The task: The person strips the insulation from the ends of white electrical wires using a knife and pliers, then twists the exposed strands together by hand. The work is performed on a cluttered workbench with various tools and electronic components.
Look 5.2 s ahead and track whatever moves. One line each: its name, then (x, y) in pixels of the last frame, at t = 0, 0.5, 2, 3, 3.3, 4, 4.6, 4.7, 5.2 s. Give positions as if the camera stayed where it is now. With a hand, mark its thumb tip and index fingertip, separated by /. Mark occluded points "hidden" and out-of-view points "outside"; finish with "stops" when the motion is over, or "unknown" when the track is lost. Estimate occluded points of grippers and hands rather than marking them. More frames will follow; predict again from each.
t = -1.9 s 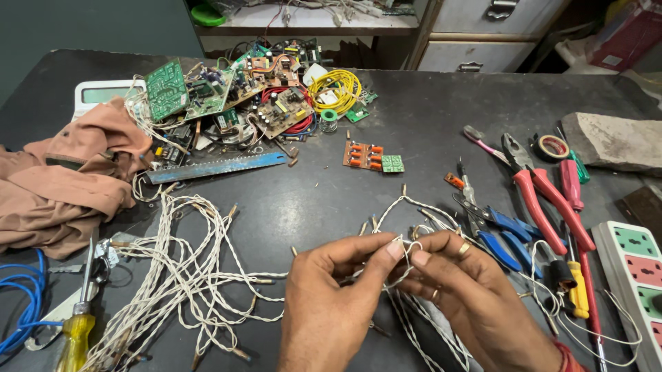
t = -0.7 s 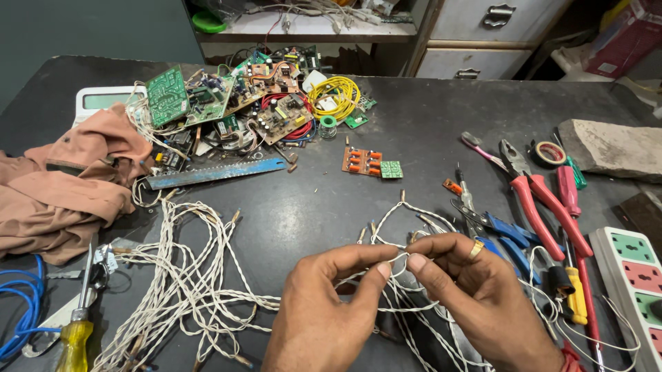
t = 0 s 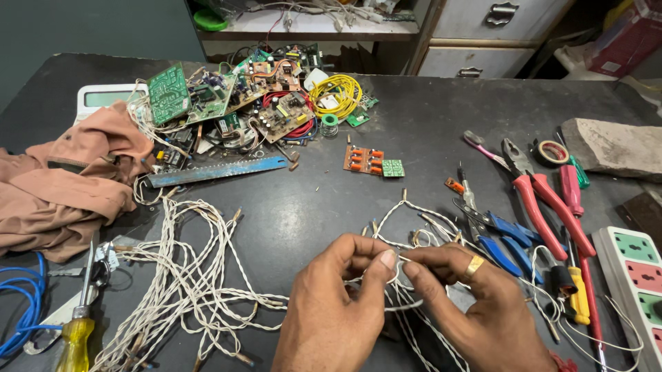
left hand: (389, 254)/(385, 259) (387, 257)/(381, 262) (388, 260)/(388, 263) (389, 270)/(394, 254) (391, 269)/(389, 261) (388, 266)/(387, 267) (390, 263)/(388, 265) stops

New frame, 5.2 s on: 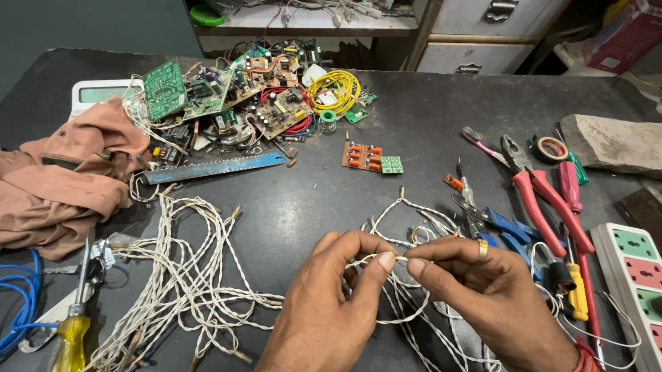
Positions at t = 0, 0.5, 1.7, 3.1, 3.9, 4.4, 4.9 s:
white twisted wire string: (397, 259) (397, 259) (398, 261) (402, 262) (356, 255) (342, 253) (394, 264)
left hand: (388, 256)/(384, 261) (389, 264)/(380, 263) (393, 263)/(387, 259) (397, 262)/(388, 261) (377, 250)/(368, 257) (372, 246)/(363, 250) (388, 258)/(382, 262)
right hand: (423, 275)/(419, 263) (421, 275)/(411, 261) (424, 279)/(415, 267) (416, 281)/(410, 272) (434, 334)/(441, 344) outside/(419, 371) (403, 281)/(401, 260)

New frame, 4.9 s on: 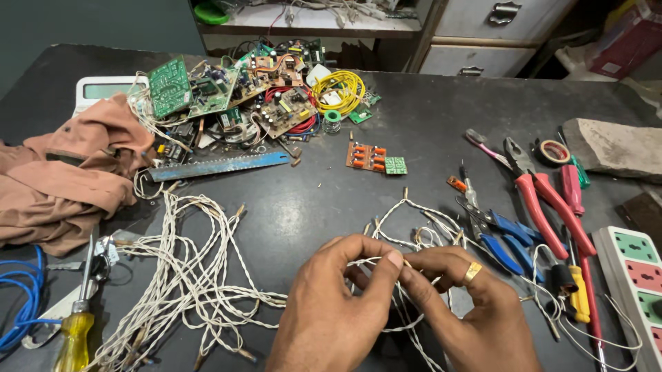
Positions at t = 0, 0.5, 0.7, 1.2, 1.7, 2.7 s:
white twisted wire string: (399, 262) (399, 259) (399, 260) (403, 243) (415, 248) (339, 265)
left hand: (394, 257)/(387, 260) (394, 254)/(384, 256) (393, 258)/(386, 258) (361, 223)/(367, 260) (391, 267)/(386, 279) (330, 278)/(321, 280)
right hand: (408, 279)/(405, 258) (411, 277)/(406, 261) (411, 282)/(406, 261) (452, 247)/(442, 226) (440, 253)/(438, 225) (404, 331)/(384, 334)

